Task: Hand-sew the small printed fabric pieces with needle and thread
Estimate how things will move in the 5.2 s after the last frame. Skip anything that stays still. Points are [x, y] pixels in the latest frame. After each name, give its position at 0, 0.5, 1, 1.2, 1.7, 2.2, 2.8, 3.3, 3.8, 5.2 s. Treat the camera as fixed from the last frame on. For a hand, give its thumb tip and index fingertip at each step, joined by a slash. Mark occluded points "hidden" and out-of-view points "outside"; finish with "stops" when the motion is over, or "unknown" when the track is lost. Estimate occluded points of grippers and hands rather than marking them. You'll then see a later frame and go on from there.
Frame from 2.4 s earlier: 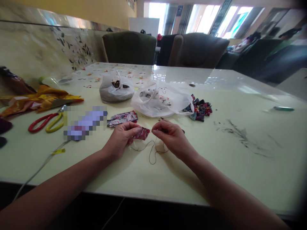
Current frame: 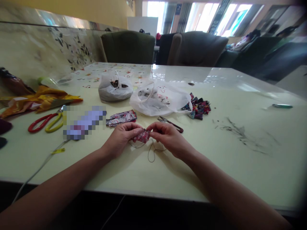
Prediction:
small pink printed fabric piece: [142, 136] [143, 137] [141, 140] [140, 141] [133, 130] [127, 121] [117, 120] [115, 118] [140, 133] [141, 134]
sewing needle with dark thread: [146, 130] [147, 131] [146, 133] [145, 131] [140, 133] [211, 91] [253, 103] [242, 108] [156, 120] [147, 129]
left hand: [144, 129]/[143, 130] [144, 129]/[144, 131] [147, 132]/[146, 136] [147, 133]/[145, 137] [144, 135]/[142, 136] [128, 118]/[126, 119] [118, 113]/[116, 114] [114, 110]/[114, 111] [142, 126]/[140, 127] [142, 128]/[140, 128]
right hand: [149, 133]/[147, 133] [149, 134]/[146, 132] [147, 135]/[146, 135] [147, 133]/[145, 131] [146, 133]/[145, 139] [230, 92]/[236, 93] [262, 106]/[271, 102] [244, 103]/[248, 100] [156, 118]/[158, 122] [150, 130]/[149, 134]

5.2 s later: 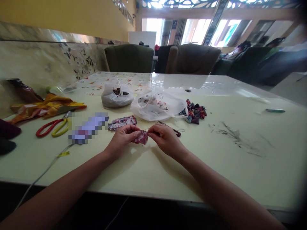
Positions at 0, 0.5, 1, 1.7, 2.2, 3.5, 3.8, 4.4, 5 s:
small pink printed fabric piece: [141, 137] [142, 139] [143, 139] [143, 139] [142, 140] [142, 141] [137, 134] [117, 124] [125, 123]
sewing needle with dark thread: [147, 133] [146, 133] [146, 133] [146, 133] [146, 133] [160, 126] [204, 101] [243, 110] [213, 103]
left hand: [142, 132]/[140, 132] [143, 133]/[140, 132] [144, 132]/[143, 133] [143, 131]/[142, 133] [143, 131]/[143, 133] [144, 134]/[142, 136] [138, 128]/[135, 130] [120, 118]/[119, 119] [125, 118]/[123, 119]
right hand: [149, 133]/[149, 137] [149, 135]/[145, 136] [150, 134]/[145, 135] [150, 134]/[146, 135] [148, 134]/[145, 135] [169, 116]/[170, 118] [221, 96]/[229, 97] [253, 107]/[258, 106] [212, 103]/[212, 103]

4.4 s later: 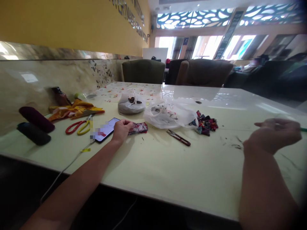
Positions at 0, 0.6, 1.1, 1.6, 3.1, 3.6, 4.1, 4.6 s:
small pink printed fabric piece: [131, 128] [139, 128] [152, 139] [152, 140] [154, 144] [153, 144] [160, 153] [158, 154]
sewing needle with dark thread: [257, 125] [224, 116] [157, 136] [156, 137] [157, 138] [155, 140] [184, 126] [231, 119]
left hand: [134, 123]/[133, 124] [139, 123]/[137, 124] [152, 134]/[152, 135] [153, 135]/[152, 136] [158, 141]/[156, 142] [158, 146]/[155, 149] [164, 151]/[161, 151] [161, 149]/[157, 149]
right hand: [267, 123]/[271, 121] [222, 116]/[223, 116] [159, 137]/[156, 138] [159, 138]/[155, 140] [159, 140]/[158, 141] [157, 141]/[157, 144] [186, 119]/[188, 122] [240, 117]/[247, 115]

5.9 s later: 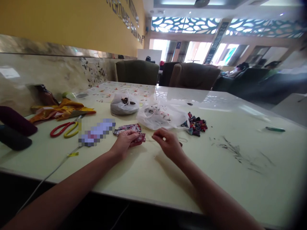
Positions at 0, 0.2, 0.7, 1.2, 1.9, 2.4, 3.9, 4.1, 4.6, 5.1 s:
small pink printed fabric piece: [140, 138] [143, 140] [143, 139] [146, 142] [152, 157] [153, 165] [144, 140] [145, 140] [145, 146] [146, 145]
sewing needle with dark thread: [152, 137] [149, 139] [148, 139] [154, 140] [158, 146] [161, 149] hidden hidden hidden hidden
left hand: [141, 133]/[140, 135] [144, 136]/[142, 137] [143, 136]/[142, 136] [147, 138]/[144, 139] [155, 152]/[152, 153] [156, 160]/[152, 160] [145, 134]/[141, 138] [145, 134]/[142, 138] [150, 140]/[146, 144] [148, 138]/[148, 138]
right hand: [153, 136]/[155, 140] [149, 139]/[152, 143] [150, 140]/[151, 143] [157, 136]/[159, 139] [161, 130]/[166, 135] [170, 124]/[176, 131] [150, 139]/[149, 143] [149, 143]/[151, 146] [149, 148]/[150, 149] [148, 145]/[152, 149]

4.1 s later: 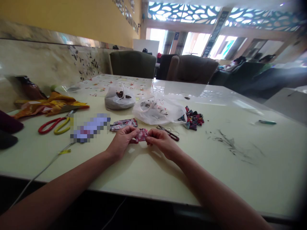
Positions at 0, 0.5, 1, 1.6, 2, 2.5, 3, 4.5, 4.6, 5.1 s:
small pink printed fabric piece: [141, 135] [141, 141] [142, 140] [146, 146] [149, 139] [150, 136] [146, 137] [146, 139] stops
left hand: [141, 129]/[138, 133] [147, 135]/[143, 139] [145, 133]/[144, 133] [147, 140]/[148, 132] [143, 133]/[144, 127] [147, 136]/[146, 137] [145, 134]/[141, 135] [147, 136]/[141, 138] [146, 135]/[141, 138] [146, 136]/[144, 141]
right hand: [145, 138]/[148, 141] [146, 143]/[147, 144] [144, 140]/[148, 144] [146, 137]/[150, 142] [150, 131]/[154, 137] [152, 128]/[154, 134] [147, 133]/[151, 137] [146, 134]/[149, 139] stops

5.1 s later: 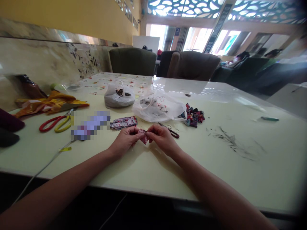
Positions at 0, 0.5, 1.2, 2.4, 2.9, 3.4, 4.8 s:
left hand: [146, 133]/[144, 138] [147, 137]/[144, 139] [146, 137]/[138, 140] [146, 139]/[141, 140] [147, 139]/[142, 139] [145, 134]/[141, 135] [145, 137]/[144, 130]

